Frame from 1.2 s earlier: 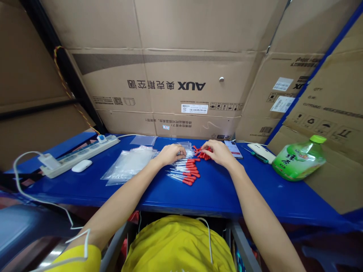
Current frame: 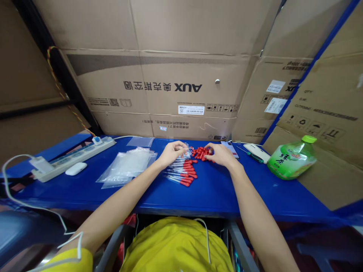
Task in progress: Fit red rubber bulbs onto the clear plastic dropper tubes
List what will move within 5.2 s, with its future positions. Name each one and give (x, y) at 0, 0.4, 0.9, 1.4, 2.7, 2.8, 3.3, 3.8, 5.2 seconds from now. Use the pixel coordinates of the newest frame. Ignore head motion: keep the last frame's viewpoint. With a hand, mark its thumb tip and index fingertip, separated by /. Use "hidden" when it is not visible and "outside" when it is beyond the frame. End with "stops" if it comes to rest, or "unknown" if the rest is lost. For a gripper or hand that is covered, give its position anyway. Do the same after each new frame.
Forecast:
red rubber bulb: (206, 151) (206, 151) (194, 147) (192, 150) (185, 152) (185, 152) (187, 152) (188, 152) (184, 152)
left hand: (190, 149)/(186, 150) (188, 148)/(186, 148) (188, 145)/(186, 147) (175, 132)/(179, 144) (166, 132)/(165, 145) (167, 133)/(166, 145) (168, 134)/(167, 145) (167, 134)/(170, 143) (167, 134)/(167, 144)
right hand: (206, 157)/(205, 151) (209, 155)/(206, 153) (197, 147)/(193, 149) (189, 148)/(189, 150) (183, 152)/(185, 153) (183, 152)/(185, 153) (185, 153)/(185, 154) (185, 152)/(185, 153) (184, 155)/(188, 162)

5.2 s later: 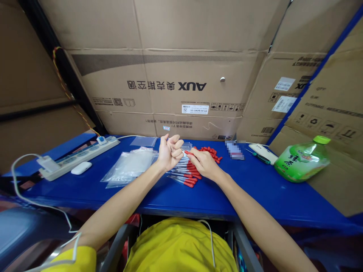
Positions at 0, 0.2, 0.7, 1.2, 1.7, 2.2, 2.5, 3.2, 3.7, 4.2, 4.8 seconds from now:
red rubber bulb: (188, 153) (188, 153) (188, 152) (188, 152) (190, 149) (192, 148) (191, 152) (197, 155) hidden hidden hidden
left hand: (170, 134)/(170, 144) (171, 134)/(171, 144) (172, 135)/(172, 145) (172, 134)/(173, 145) (170, 134)/(172, 144) (173, 134)/(171, 145) (175, 138)/(176, 141) (181, 159)/(183, 159) stops
right hand: (188, 156)/(192, 162) (188, 156)/(192, 163) (187, 157)/(191, 162) (188, 156)/(193, 162) (193, 148)/(190, 155) (190, 152)/(189, 150) (192, 154)/(190, 153) (200, 154)/(197, 155) (220, 156)/(217, 155) (221, 163)/(218, 158) (222, 163)/(222, 160)

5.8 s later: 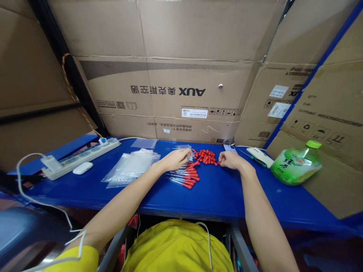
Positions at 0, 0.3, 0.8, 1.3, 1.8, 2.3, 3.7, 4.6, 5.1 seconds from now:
clear dropper tube: (188, 154) (189, 159) (188, 156) (189, 149) (189, 149) (187, 152) (183, 148) (182, 151) (181, 152)
red rubber bulb: (220, 161) (221, 155) (215, 147) (195, 149) (194, 148) (192, 152) (192, 149) (189, 154) (188, 154)
left hand: (190, 157)/(192, 157) (192, 166)/(192, 164) (191, 157)/(192, 160) (191, 150)/(191, 154) (191, 149)/(192, 154) (191, 154)/(193, 155) (169, 134)/(171, 144) stops
right hand: (223, 166)/(219, 163) (222, 161)/(219, 157) (212, 149)/(214, 148) (193, 152)/(197, 150) (193, 151)/(194, 149) (192, 153)/(192, 153) (189, 152)/(188, 151) (187, 154)/(186, 157) (187, 154)/(186, 157)

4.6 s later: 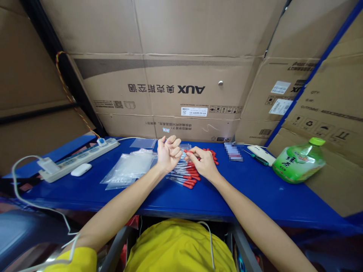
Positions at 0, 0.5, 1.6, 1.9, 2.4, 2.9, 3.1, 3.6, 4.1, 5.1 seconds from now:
clear dropper tube: (181, 150) (181, 151) (181, 151) (181, 151) (182, 153) (183, 149) (181, 149) (182, 163) hidden hidden
red rubber bulb: (189, 153) (188, 153) (187, 153) (187, 153) (188, 155) (191, 149) (192, 149) (192, 163) hidden hidden
left hand: (167, 136)/(168, 145) (168, 136)/(169, 145) (168, 136)/(169, 146) (169, 136)/(170, 146) (170, 136)/(171, 147) (170, 134)/(173, 144) (164, 136)/(168, 141) (185, 159)/(186, 160) (183, 159)/(182, 160) (186, 152)/(188, 152)
right hand: (187, 154)/(187, 157) (187, 153)/(187, 157) (186, 155)/(189, 158) (186, 155)/(189, 158) (185, 156)/(188, 159) (188, 152)/(188, 152) (192, 152)/(191, 152) (189, 163)/(189, 164) (213, 153)/(212, 154) (217, 159)/(216, 155)

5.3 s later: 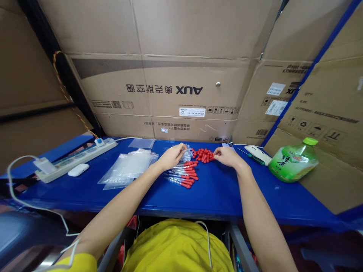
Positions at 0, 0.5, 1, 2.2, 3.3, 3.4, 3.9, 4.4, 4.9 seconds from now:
red rubber bulb: (214, 154) (217, 155) (201, 143) (193, 149) stops
right hand: (216, 157)/(213, 156) (218, 156)/(217, 161) (202, 145)/(202, 144) (192, 150)/(193, 149) stops

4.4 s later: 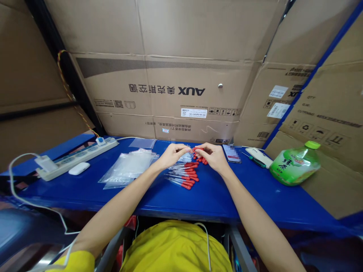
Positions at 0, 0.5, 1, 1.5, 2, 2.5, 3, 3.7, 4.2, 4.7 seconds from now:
clear dropper tube: (188, 150) (188, 150) (187, 151) (188, 152) (190, 143) (187, 146) (181, 149) stops
red rubber bulb: (194, 150) (194, 151) (193, 152) (194, 153) (200, 144) (196, 147) (187, 151) stops
left hand: (191, 149)/(192, 154) (192, 151)/(192, 157) (191, 151)/(191, 158) (191, 152)/(192, 156) (180, 135)/(187, 140) (169, 135)/(175, 144) (166, 134)/(168, 143) stops
right hand: (196, 151)/(194, 150) (195, 152)/(194, 152) (194, 152)/(193, 152) (193, 154)/(191, 153) (196, 147)/(196, 145) (193, 148)/(193, 146) (188, 151)/(186, 152) (186, 154)/(186, 162) stops

